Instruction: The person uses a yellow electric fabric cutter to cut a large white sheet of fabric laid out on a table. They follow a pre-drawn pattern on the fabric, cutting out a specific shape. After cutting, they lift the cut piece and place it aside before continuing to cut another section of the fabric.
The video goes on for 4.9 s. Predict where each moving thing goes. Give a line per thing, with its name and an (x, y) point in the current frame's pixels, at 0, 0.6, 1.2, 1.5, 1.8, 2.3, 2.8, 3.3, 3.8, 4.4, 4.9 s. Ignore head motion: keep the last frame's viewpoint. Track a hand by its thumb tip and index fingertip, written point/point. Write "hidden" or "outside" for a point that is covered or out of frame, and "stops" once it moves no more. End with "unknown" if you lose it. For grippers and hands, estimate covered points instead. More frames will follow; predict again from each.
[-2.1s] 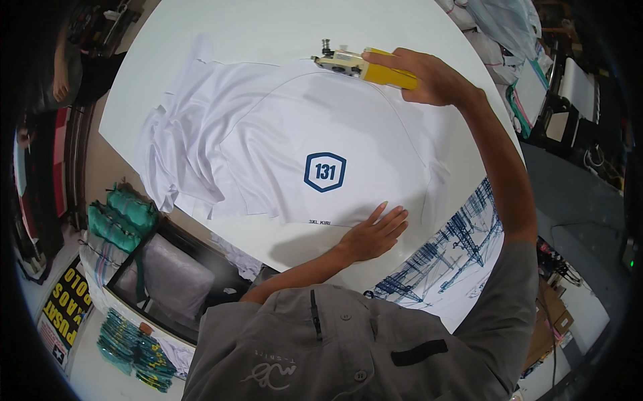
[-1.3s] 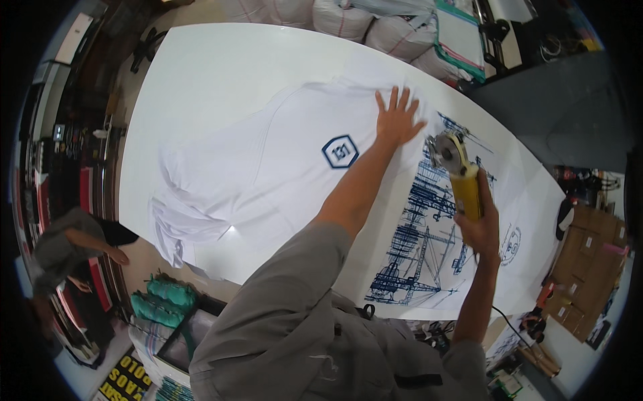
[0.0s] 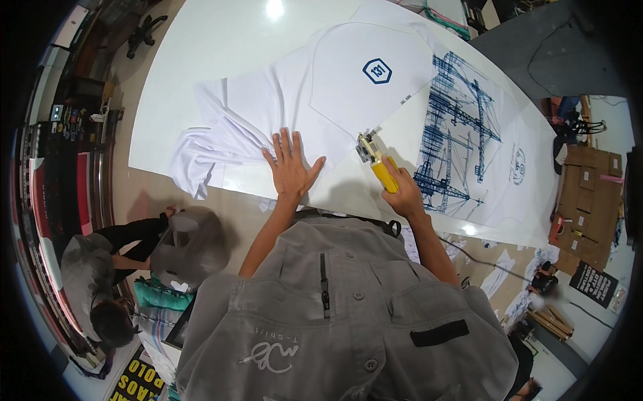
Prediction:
yellow electric fabric cutter: (377, 163) (372, 149) (355, 133) (344, 124) (326, 111) (398, 151) (421, 176) (368, 173) (343, 158) (343, 128) (338, 98)
white fabric with hexagonal 131 logo: (321, 100) (321, 100) (321, 100) (321, 100) (321, 100) (315, 97) (327, 106) (317, 115) (325, 121) stops
right hand: (388, 191)/(387, 155) (384, 178)/(378, 141) (371, 163)/(361, 124) (359, 152)/(348, 113) (342, 140)/(330, 100) (405, 178)/(406, 136) (422, 205)/(433, 171) (367, 206)/(380, 170) (341, 190)/(353, 154) (340, 159)/(352, 122) (338, 128)/(347, 91)

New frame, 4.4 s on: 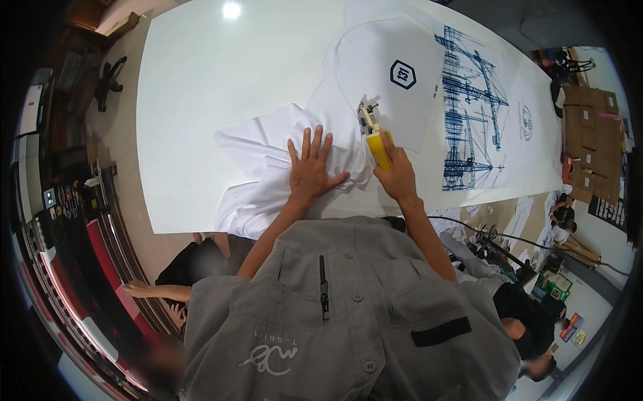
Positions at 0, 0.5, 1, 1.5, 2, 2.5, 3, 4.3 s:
yellow electric fabric cutter: (374, 137) (360, 107) (342, 82) (339, 64) (421, 152) (502, 193) (532, 191) (463, 169)
white fabric with hexagonal 131 logo: (340, 122) (340, 122) (340, 122) (340, 122) (280, 91) (278, 115) (306, 178) (334, 91)
right hand: (378, 168)/(383, 130) (369, 139)/(370, 99) (343, 110)/(359, 72) (333, 81)/(358, 49) (411, 170)/(429, 127) (482, 199)/(500, 180) (517, 195)/(528, 177) (448, 182)/(452, 143)

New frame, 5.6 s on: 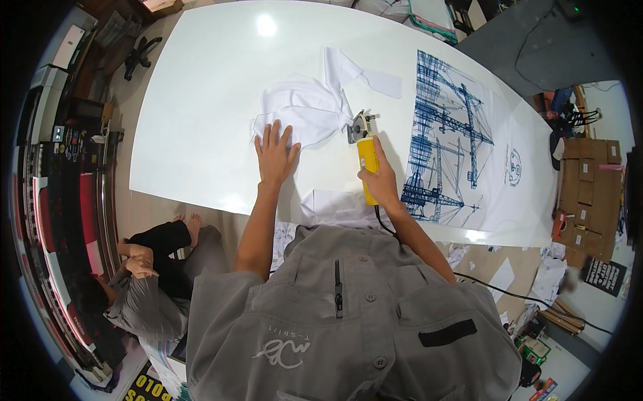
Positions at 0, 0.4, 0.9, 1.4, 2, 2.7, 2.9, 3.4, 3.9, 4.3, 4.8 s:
yellow electric fabric cutter: (367, 154) (397, 185) (501, 214) (529, 234) (536, 226) stops
white fabric with hexagonal 131 logo: (303, 112) (302, 118) (253, 160) (296, 274) hidden hidden hidden hidden hidden hidden hidden
cut shirt panel with blue crane print: (464, 148) (464, 148) (464, 148) (464, 148) (460, 155) (397, 240) (431, 244) (522, 279) (498, 234) stops
left hand: (297, 145)/(288, 128) (283, 149)/(275, 139) (222, 205)/(219, 205) (263, 258)/(247, 260) (407, 226)/(409, 216) (417, 226)/(421, 214) (430, 206)/(437, 183) (419, 202)/(427, 172) (418, 191)/(430, 157) (434, 192)/(438, 156) (424, 254)/(435, 234)
right hand: (363, 174)/(376, 136) (396, 201)/(407, 160) (488, 212)/(499, 212) (520, 230)/(522, 231) (476, 172)/(491, 168) (404, 262)/(406, 250) (480, 263)/(486, 260) (499, 265)/(501, 266) (338, 295)/(335, 293) (338, 326)/(339, 326) outside

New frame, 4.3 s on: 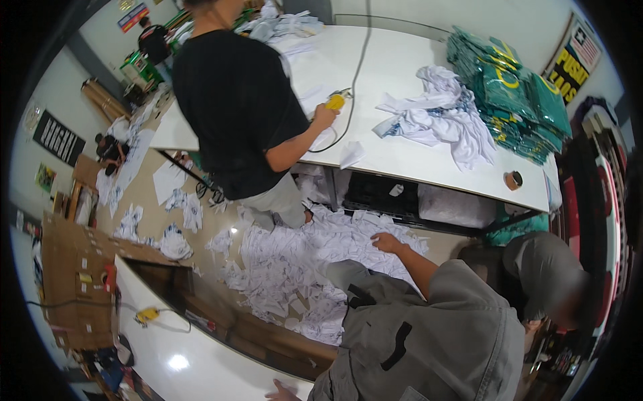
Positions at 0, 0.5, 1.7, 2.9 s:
large white fabric sheet with blue prints: (440, 115) (429, 125) (434, 74) (299, 87)
left hand: (273, 378)/(266, 394) (280, 333)/(267, 342) (473, 70)/(463, 68) (245, 99)/(248, 69)
right hand: (373, 245)/(370, 238) (445, 110)/(456, 115) outside outside

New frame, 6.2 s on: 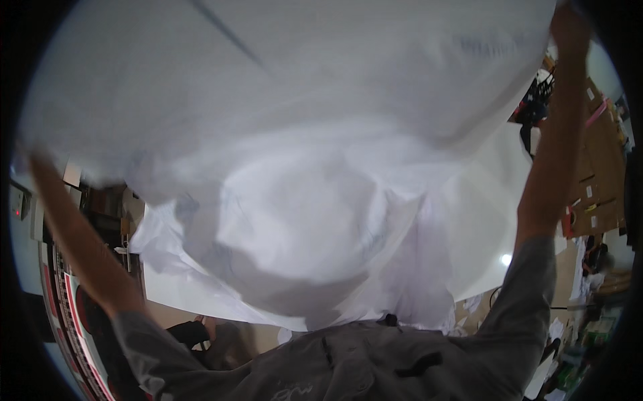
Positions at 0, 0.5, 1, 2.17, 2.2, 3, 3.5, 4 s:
large white fabric sheet with blue prints: (301, 160) (324, 233) (311, 265) (298, 115) (294, 132) (318, 180) (304, 157) (310, 220)
left hand: (88, 99)/(87, 89) (260, 244)/(251, 234) (281, 302)/(283, 302) (183, 187)/(189, 188) (190, 203)/(196, 203) (268, 189)/(270, 189) (184, 225)/(190, 217) (179, 224)/(188, 224)
right hand: outside (407, 228)/(412, 224) (431, 270)/(429, 271) (445, 148)/(437, 145) (439, 166)/(433, 163) (351, 146)/(342, 149) (446, 168)/(434, 167) (479, 174)/(468, 170)

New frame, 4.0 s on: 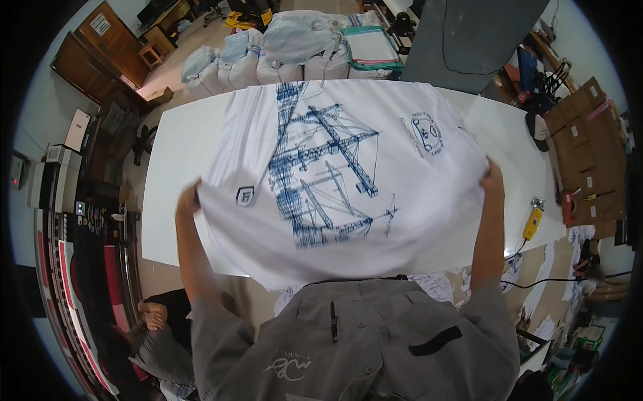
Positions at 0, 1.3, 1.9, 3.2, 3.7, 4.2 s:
large white fabric sheet with blue prints: (337, 180) (350, 195) (369, 197) (393, 188) (384, 187) (387, 188)
left hand: (200, 175)/(209, 177) (190, 219)/(182, 213) (319, 236)/(296, 227) (353, 255)/(328, 249) (465, 214)/(459, 204) (483, 205)/(478, 205)
right hand: (500, 155)/(490, 151) (468, 258)/(481, 261) (473, 224)/(484, 212) (498, 248)/(503, 246) (522, 230)/(525, 234) (526, 241)/(529, 239)

